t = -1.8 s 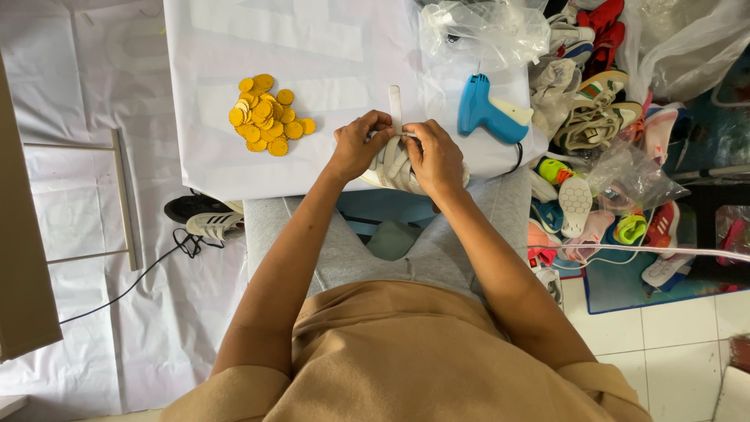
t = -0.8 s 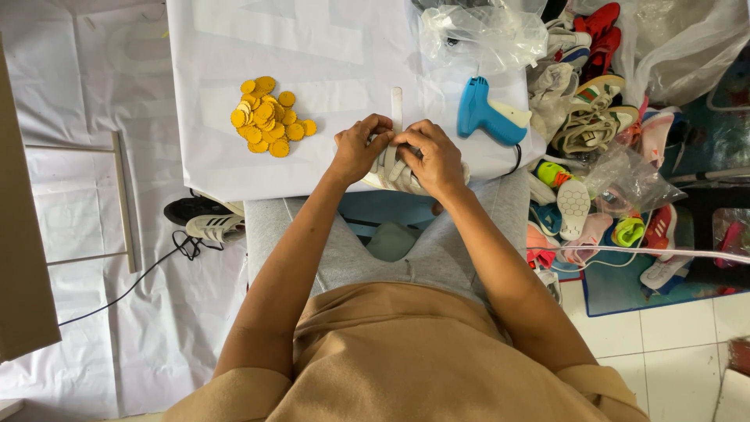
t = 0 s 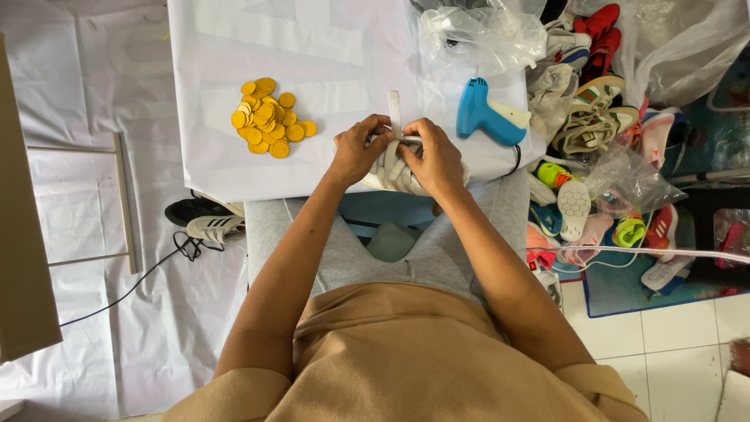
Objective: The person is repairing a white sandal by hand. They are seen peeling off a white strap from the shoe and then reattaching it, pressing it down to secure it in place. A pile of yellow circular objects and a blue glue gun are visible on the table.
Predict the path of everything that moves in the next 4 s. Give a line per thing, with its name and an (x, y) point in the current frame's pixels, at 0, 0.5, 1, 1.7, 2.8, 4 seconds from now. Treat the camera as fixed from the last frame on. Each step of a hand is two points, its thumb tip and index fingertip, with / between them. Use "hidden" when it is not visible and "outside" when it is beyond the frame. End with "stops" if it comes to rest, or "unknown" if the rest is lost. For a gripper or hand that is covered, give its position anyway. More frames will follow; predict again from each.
left hand: (391, 137)/(393, 127) (391, 139)/(388, 137) (393, 142)/(393, 139) (387, 141)/(385, 136) (396, 162)/(392, 143) (390, 145)/(390, 154)
right hand: (399, 148)/(407, 134) (398, 147)/(403, 130) (400, 147)/(401, 137) (400, 146)/(400, 129) (407, 133)/(406, 122) (406, 136)/(405, 127)

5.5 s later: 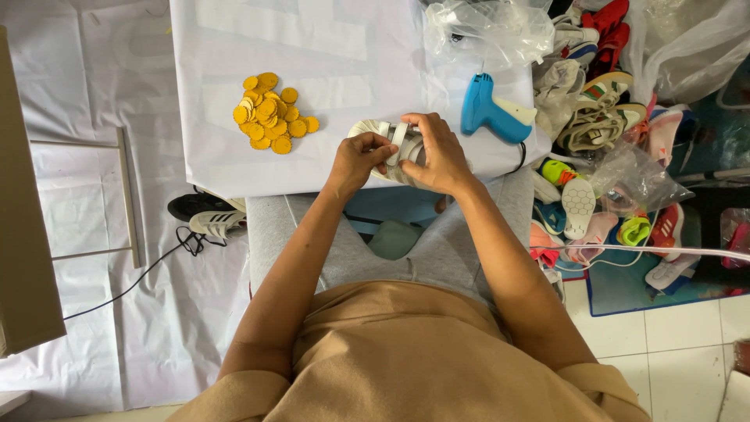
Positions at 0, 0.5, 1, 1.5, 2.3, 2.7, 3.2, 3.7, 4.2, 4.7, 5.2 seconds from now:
left hand: (395, 151)/(393, 148) (391, 150)/(389, 141) (400, 149)/(393, 144) (405, 147)/(391, 147) (396, 163)/(392, 143) (386, 172)/(392, 138) (390, 171)/(393, 139) (393, 167)/(394, 138) (392, 133)/(386, 151) (398, 136)/(394, 147) (396, 145)/(392, 145)

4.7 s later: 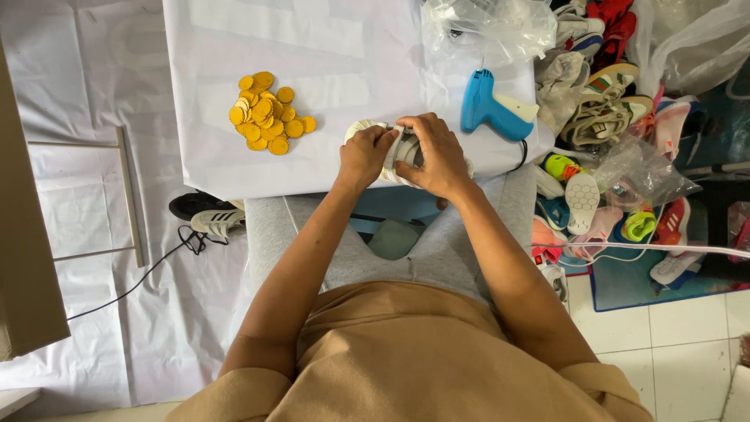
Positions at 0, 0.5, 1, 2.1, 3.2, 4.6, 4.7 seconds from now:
left hand: (396, 134)/(392, 146) (394, 143)/(390, 144) (399, 159)/(396, 142) (392, 173)/(395, 133) (392, 173)/(390, 131) (385, 172)/(391, 136) (386, 172)/(391, 136)

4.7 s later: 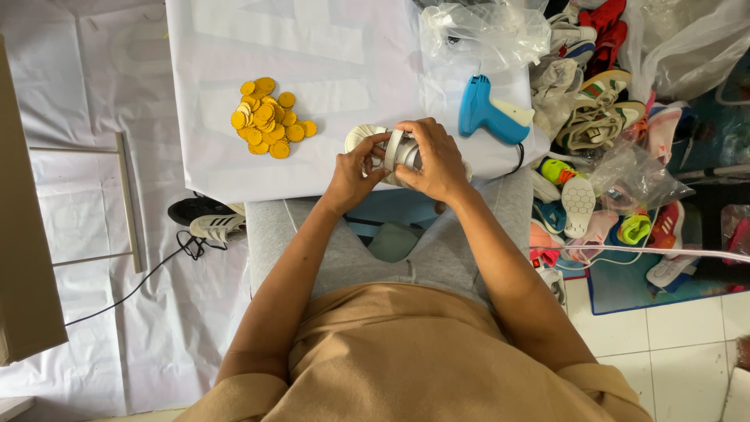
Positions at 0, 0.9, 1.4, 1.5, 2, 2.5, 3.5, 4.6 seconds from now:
left hand: (385, 174)/(391, 138) (392, 151)/(389, 142) (394, 149)/(387, 151) (394, 149)/(386, 153) (401, 155)/(385, 152) (398, 154)/(385, 154) (400, 154)/(389, 153) (387, 160)/(393, 147)

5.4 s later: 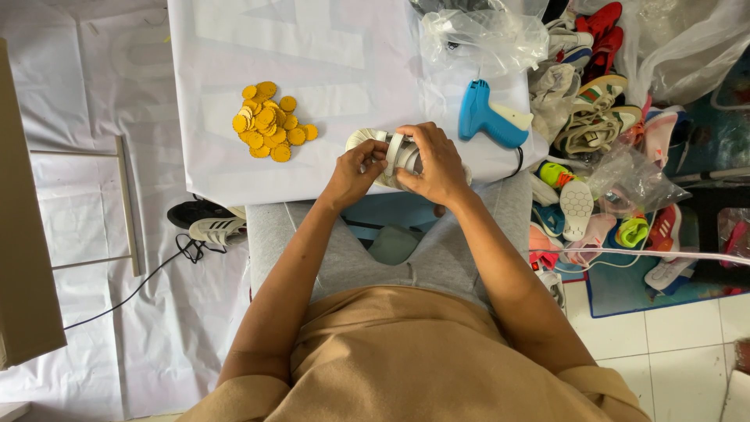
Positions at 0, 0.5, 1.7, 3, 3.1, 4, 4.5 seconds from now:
right hand: (398, 173)/(399, 133) (397, 174)/(399, 132) (397, 174)/(399, 132) (400, 187)/(407, 148) (400, 186)/(410, 159) stops

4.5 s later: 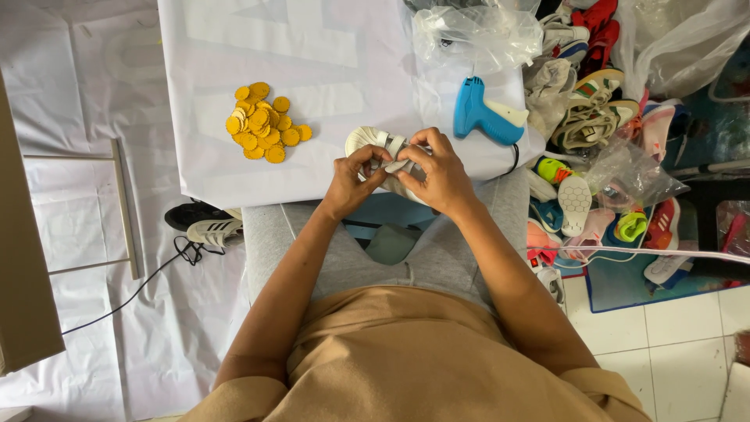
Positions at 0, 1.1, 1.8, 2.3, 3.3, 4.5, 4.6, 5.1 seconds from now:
left hand: (387, 171)/(390, 161) (391, 174)/(388, 160) (392, 175)/(389, 162) (390, 175)/(389, 160) (408, 140)/(410, 116) (410, 159)/(406, 150) (412, 159)/(404, 150) (418, 151)/(402, 150)
right hand: (400, 174)/(403, 161) (418, 141)/(424, 145) (438, 131)/(441, 132) (437, 131)/(441, 131) (437, 121)/(434, 126) (425, 136)/(419, 134) (427, 135)/(420, 134) (429, 133)/(425, 135)

